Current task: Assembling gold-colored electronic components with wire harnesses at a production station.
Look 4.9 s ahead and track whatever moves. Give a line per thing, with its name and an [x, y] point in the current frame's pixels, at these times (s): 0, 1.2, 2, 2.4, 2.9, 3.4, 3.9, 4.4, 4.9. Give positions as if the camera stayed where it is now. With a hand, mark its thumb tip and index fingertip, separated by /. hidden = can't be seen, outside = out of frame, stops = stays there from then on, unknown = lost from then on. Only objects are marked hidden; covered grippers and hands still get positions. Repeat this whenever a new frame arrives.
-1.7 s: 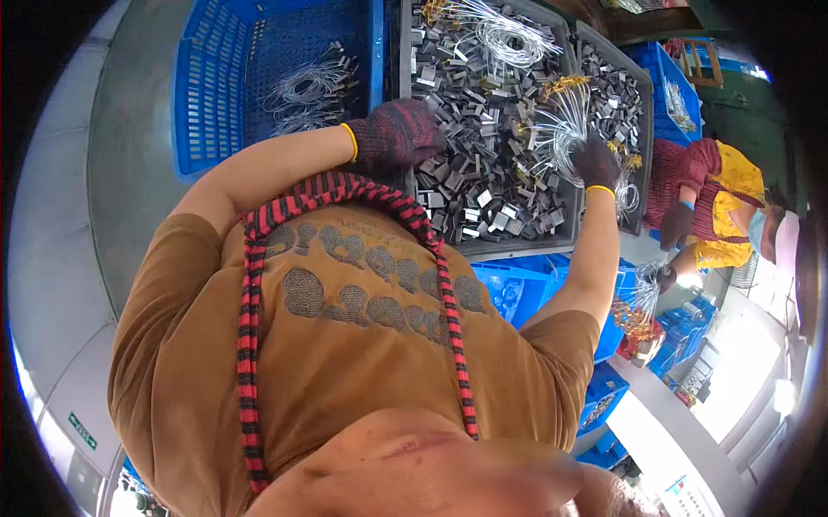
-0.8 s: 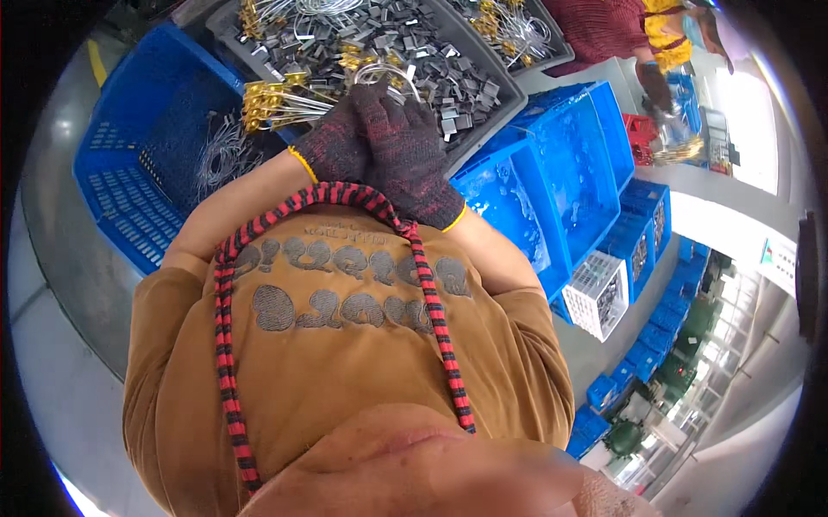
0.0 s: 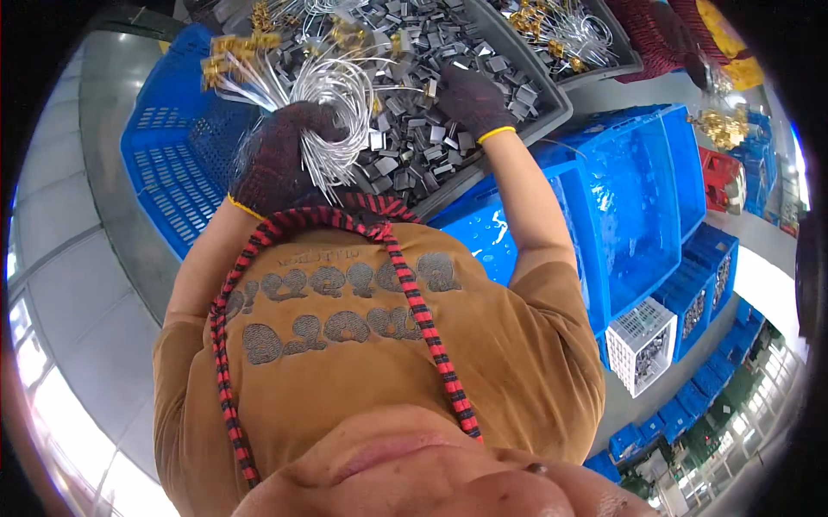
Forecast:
bundle of silver wires with gold plates: [310, 93] [273, 141] [282, 155] [305, 152] [320, 146] [314, 135] [312, 133] [315, 139] [297, 140]
left hand: [342, 164]/[333, 122] [308, 159]/[305, 134] [250, 189]/[245, 183] [254, 197]/[253, 190] [224, 248]/[227, 234] [238, 219]/[240, 211] [294, 156]/[301, 142] [295, 138]/[302, 116] [312, 141]/[320, 128]
right hand: [442, 89]/[449, 78] [204, 140]/[202, 118] [282, 96]/[267, 74] [277, 109]/[273, 84] [383, 29]/[407, 24] [448, 57]/[459, 47] [310, 107]/[313, 90] [357, 88]/[350, 57] [326, 96]/[302, 63]

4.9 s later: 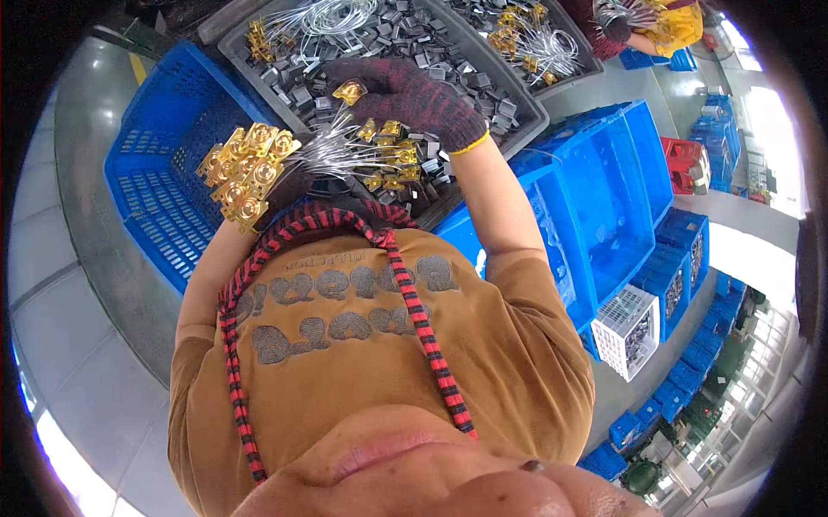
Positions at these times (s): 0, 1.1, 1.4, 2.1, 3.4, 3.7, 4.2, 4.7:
bundle of silver wires with gold plates: [313, 155] [322, 161] [326, 155] [328, 144] [317, 161] [318, 156] [332, 149] [325, 153]
left hand: [320, 158]/[326, 146] [256, 234]/[258, 225] [288, 185]/[290, 174] [323, 155]/[327, 123] [305, 185]/[306, 167] [323, 162]/[323, 144] [309, 164]/[311, 142] [311, 162]/[316, 142]
right hand: [353, 112]/[329, 79] [414, 81]/[419, 74] [425, 82]/[433, 73] [372, 106]/[344, 102] [388, 92]/[386, 76] [428, 63]/[435, 65] [386, 129]/[377, 104] [351, 107]/[318, 99]

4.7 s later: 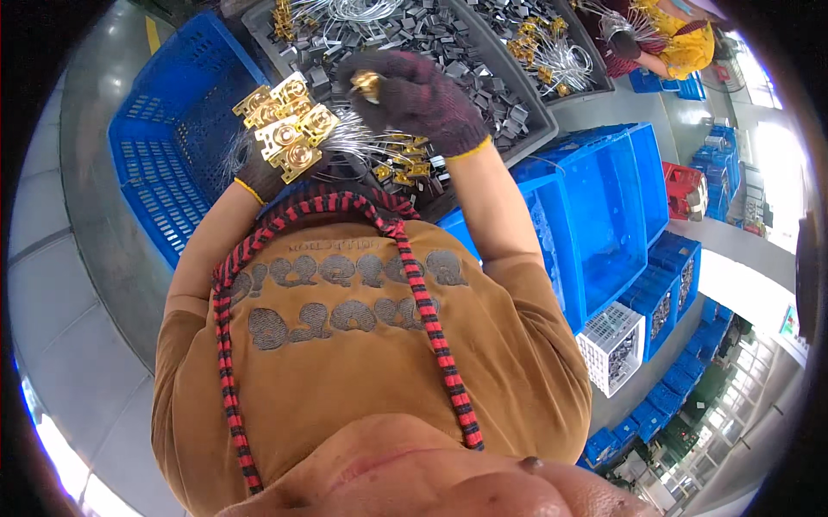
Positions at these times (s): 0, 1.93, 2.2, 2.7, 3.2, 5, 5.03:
bundle of silver wires with gold plates: [339, 134] [335, 145] [326, 158] [339, 143] [347, 144] [334, 138] [336, 137]
left hand: [321, 144]/[328, 125] [333, 153]/[333, 118] [342, 142]/[353, 110] [342, 146]/[344, 124] [337, 152]/[345, 142] [334, 148]/[345, 119] [331, 147]/[342, 118]
right hand: [378, 88]/[343, 78] [314, 79]/[292, 78] [289, 117]/[276, 111] [317, 79]/[298, 81] [386, 73]/[388, 68] [343, 122]/[320, 82] [339, 125]/[315, 83]

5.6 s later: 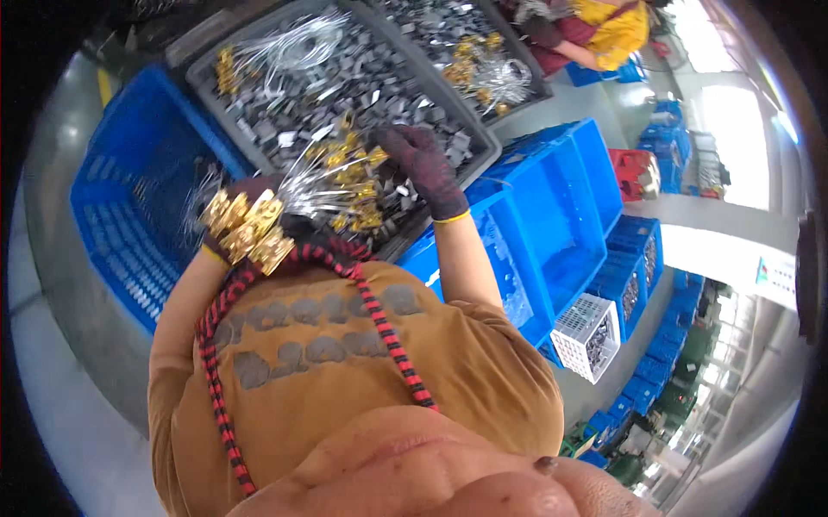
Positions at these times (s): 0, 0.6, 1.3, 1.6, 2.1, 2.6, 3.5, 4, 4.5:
bundle of silver wires with gold plates: [298, 196] [291, 190] [303, 184] [297, 195] [288, 196] [297, 189] [303, 176] stops
left hand: [275, 217]/[276, 197] [285, 203]/[284, 184] [293, 199]/[298, 170] [294, 209]/[297, 179] [289, 198]/[294, 173] [266, 197]/[280, 181] [294, 201]/[283, 177] [295, 204]/[281, 183] [282, 207]/[283, 185]
right hand: [386, 139]/[385, 138] [399, 132]/[391, 120] [327, 166]/[314, 153] [305, 180]/[284, 148] [277, 192]/[256, 166] [382, 144]/[374, 136] [385, 142]/[391, 120] [329, 173]/[309, 154] [348, 177]/[352, 158]

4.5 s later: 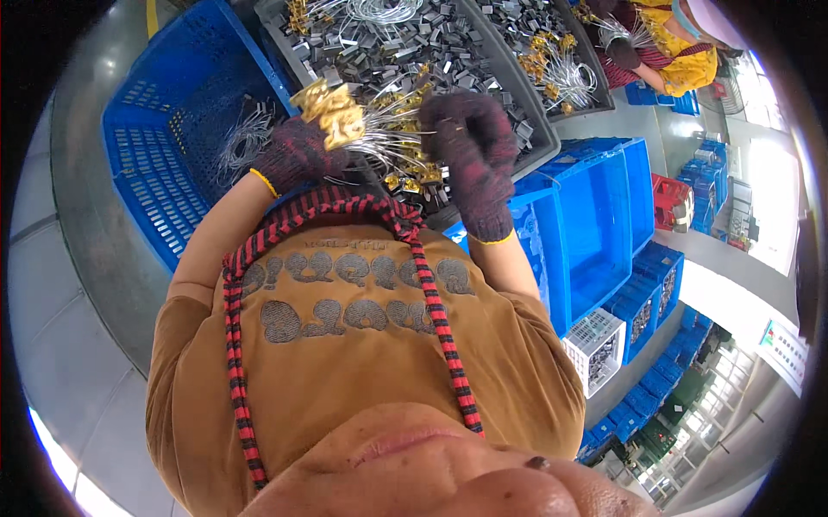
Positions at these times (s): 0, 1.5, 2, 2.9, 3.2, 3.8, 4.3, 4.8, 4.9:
bundle of silver wires with gold plates: [367, 132] [354, 141] [358, 147] [354, 141] [360, 145] [357, 136] [364, 125] [359, 141] [358, 137]
left hand: [334, 155]/[338, 133] [345, 142]/[336, 120] [338, 143]/[331, 132] [339, 146]/[343, 126] [339, 155]/[344, 134] [339, 143]/[351, 123] [352, 149]/[342, 124] stops
right hand: [429, 132]/[436, 114] [347, 119]/[328, 76] [356, 129]/[314, 107] [443, 93]/[453, 84] [463, 66]/[467, 64] [484, 83]/[488, 78] [418, 125]/[414, 107] [369, 164]/[370, 112] [366, 158]/[369, 105]

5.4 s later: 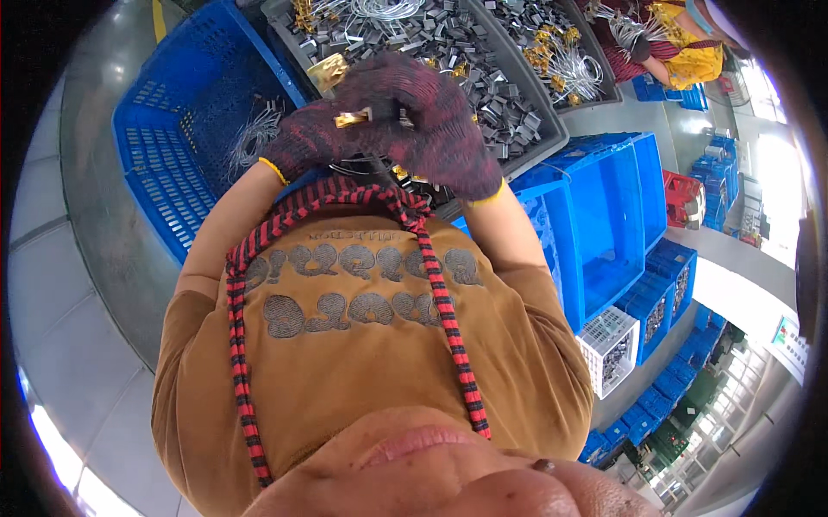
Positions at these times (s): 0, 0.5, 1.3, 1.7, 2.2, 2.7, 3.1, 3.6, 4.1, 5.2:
bundle of silver wires with gold plates: [362, 127] [369, 132] [376, 120] [375, 132] [352, 138] [215, 119] [223, 105] [256, 100] [244, 101] hidden
left hand: [360, 142]/[362, 112] [352, 147]/[359, 124] [365, 141]/[351, 120] [359, 140]/[354, 119] [340, 166]/[333, 146] [196, 154]/[206, 147] [202, 123]/[211, 118] [240, 112]/[231, 108] [230, 115]/[224, 107] [319, 188]/[372, 152]
right hand: [356, 141]/[346, 100] [472, 70]/[482, 70] [457, 76]/[456, 49] [355, 99]/[336, 60] [408, 95]/[415, 89] [379, 88]/[380, 71] [375, 89]/[378, 71] [385, 92]/[386, 74] [382, 92]/[387, 75] [409, 105]/[420, 86]

